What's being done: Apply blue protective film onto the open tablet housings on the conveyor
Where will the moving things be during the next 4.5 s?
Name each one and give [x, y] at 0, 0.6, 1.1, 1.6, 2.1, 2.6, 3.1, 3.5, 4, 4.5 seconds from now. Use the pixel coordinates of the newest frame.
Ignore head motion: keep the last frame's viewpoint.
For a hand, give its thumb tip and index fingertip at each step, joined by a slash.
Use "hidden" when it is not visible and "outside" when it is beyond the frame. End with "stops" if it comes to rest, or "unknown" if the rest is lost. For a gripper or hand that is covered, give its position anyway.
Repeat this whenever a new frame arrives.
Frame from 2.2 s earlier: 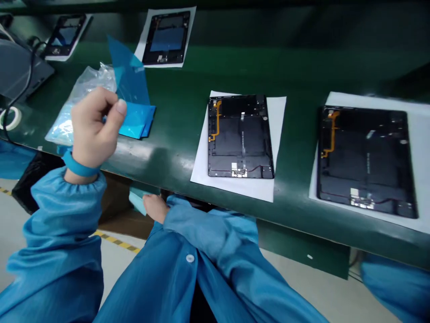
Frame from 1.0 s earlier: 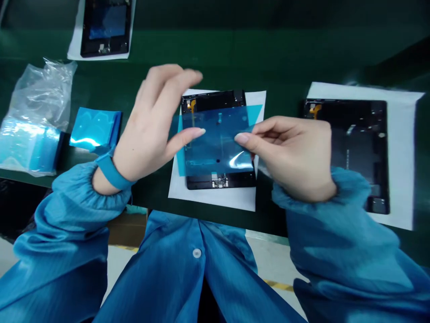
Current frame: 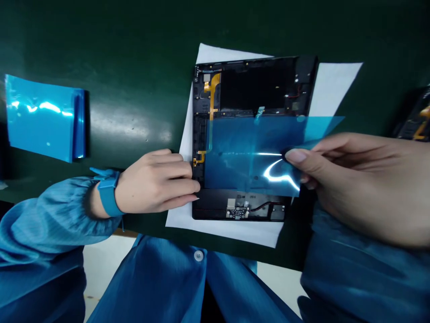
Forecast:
blue protective film: hidden hidden hidden hidden hidden hidden [305, 210] [262, 181] hidden hidden
left hand: [199, 196]/[195, 189] [197, 196]/[195, 189] [199, 196]/[195, 189] [197, 196]/[194, 190] [197, 194]/[197, 184] [215, 156]/[236, 147] [224, 147]/[255, 135] [173, 125]/[190, 105] [176, 127]/[193, 106] [202, 75]/[212, 45]
right hand: [281, 150]/[296, 158] [279, 148]/[293, 156] [275, 150]/[292, 159] [273, 151]/[287, 157] [280, 150]/[286, 157] [279, 136]/[272, 151] [288, 151]/[277, 135] [209, 165]/[205, 125] [210, 201]/[210, 162] [242, 196]/[247, 160]

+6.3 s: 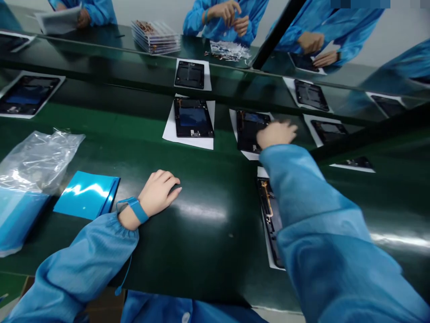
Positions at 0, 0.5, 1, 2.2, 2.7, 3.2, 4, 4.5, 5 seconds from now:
black tablet housing on white paper: [253, 131] [238, 154] [211, 194] [197, 207] stops
blue protective film: hidden hidden hidden hidden [94, 193] [81, 207] [154, 262] [152, 185] [177, 240]
pale film backing sheet: hidden hidden hidden hidden hidden hidden [182, 244] [96, 304] hidden
left hand: [179, 187]/[178, 185] [179, 187]/[179, 184] [180, 164]/[188, 175] [125, 183]/[118, 172] [112, 195]/[100, 199] [84, 206]/[79, 216] [154, 264]/[138, 256] [143, 186]/[132, 197] [198, 285]/[189, 282]

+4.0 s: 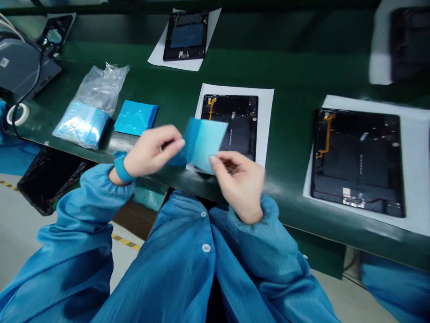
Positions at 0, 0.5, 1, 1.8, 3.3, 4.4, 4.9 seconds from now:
blue protective film: [185, 145] [188, 75] [206, 133] [244, 116] [238, 141] [237, 143] [232, 142]
pale film backing sheet: [209, 145] [142, 194] hidden hidden hidden hidden hidden
left hand: [185, 137]/[172, 145] [180, 73]/[170, 90] [219, 167]/[212, 168] [206, 138]/[190, 131] [198, 145]/[196, 151] stops
right hand: [217, 160]/[218, 159] [136, 187]/[142, 187] [217, 159]/[209, 156] [253, 118]/[270, 124] [243, 137]/[257, 144] [246, 142]/[255, 145] [243, 140]/[252, 144]

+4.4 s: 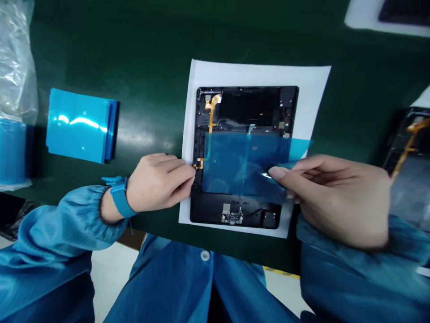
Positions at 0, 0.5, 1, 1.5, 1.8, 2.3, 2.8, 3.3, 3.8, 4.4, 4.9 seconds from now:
black tablet housing on white paper: [242, 157] [242, 157] [242, 157] [242, 157] [242, 157] [242, 157] [242, 157] [242, 157] [242, 157] [246, 166] outside
black tablet housing on white paper: [406, 9] [406, 9] [406, 9] [406, 9] [406, 9] [406, 9] [406, 9] [406, 9] [406, 9] [406, 9] outside
blue protective film: [250, 165] [249, 162] [264, 164] hidden hidden hidden hidden hidden [312, 233] [254, 169] outside
left hand: [191, 176]/[188, 180] [189, 176]/[187, 181] [190, 174]/[189, 181] [204, 176]/[207, 169] [231, 173]/[248, 167] [212, 153]/[244, 141] [184, 146]/[201, 122] [214, 89]/[219, 67] [226, 79]/[226, 67] [228, 64]/[233, 69] outside
right hand: [267, 169]/[279, 172] [264, 170]/[277, 173] [263, 168]/[275, 170] [269, 164]/[274, 153] [275, 164]/[281, 150] [247, 194]/[240, 178] [208, 195]/[206, 159] [213, 189]/[219, 150] [230, 194]/[244, 153] [263, 197]/[270, 161] [408, 9]/[358, 50]

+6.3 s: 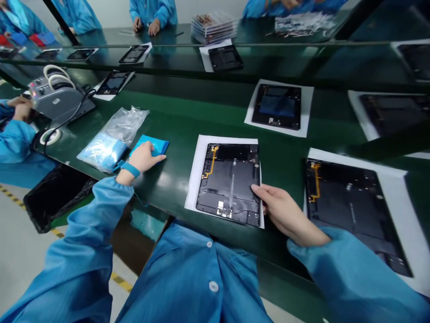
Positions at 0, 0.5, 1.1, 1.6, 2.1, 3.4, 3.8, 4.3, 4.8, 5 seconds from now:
blue protective film: hidden [153, 146] [167, 157] [181, 182] [169, 148] [226, 175] [242, 176] [243, 182] stops
left hand: [165, 157]/[155, 153] [161, 157]/[152, 156] [167, 160]/[163, 163] [178, 180]/[170, 185] [156, 150]/[151, 152] [210, 165]/[212, 152] [211, 191]/[209, 188] [211, 192]/[208, 190] [212, 191]/[208, 186] [212, 190]/[208, 186]
right hand: [249, 185]/[251, 196] [226, 197]/[226, 185] [168, 188]/[178, 166] [203, 193]/[201, 195] unknown

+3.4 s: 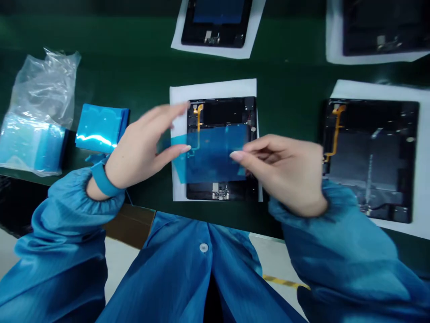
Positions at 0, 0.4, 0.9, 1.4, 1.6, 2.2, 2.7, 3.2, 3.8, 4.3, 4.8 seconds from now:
blue protective film: [212, 153] [233, 147] [235, 152] [234, 153] [233, 152] [231, 152] [230, 152] [224, 149] [220, 150] stops
left hand: [186, 147]/[187, 123] [195, 175]/[193, 170] [195, 176]/[192, 171] [196, 175]/[191, 167] [196, 174]/[191, 167] [196, 174]/[191, 168] [195, 174]/[192, 167] [202, 152]/[207, 149] [190, 144]/[196, 121] [188, 146]/[189, 126] [190, 127]/[192, 102]
right hand: [229, 153]/[237, 154] [247, 146]/[257, 151] [249, 151]/[257, 154] [249, 153]/[256, 154] [249, 153]/[256, 155] [247, 153]/[255, 156] [246, 152]/[253, 154] [272, 133]/[278, 145] [203, 175]/[200, 158] [202, 168]/[205, 143] [216, 169]/[227, 138]

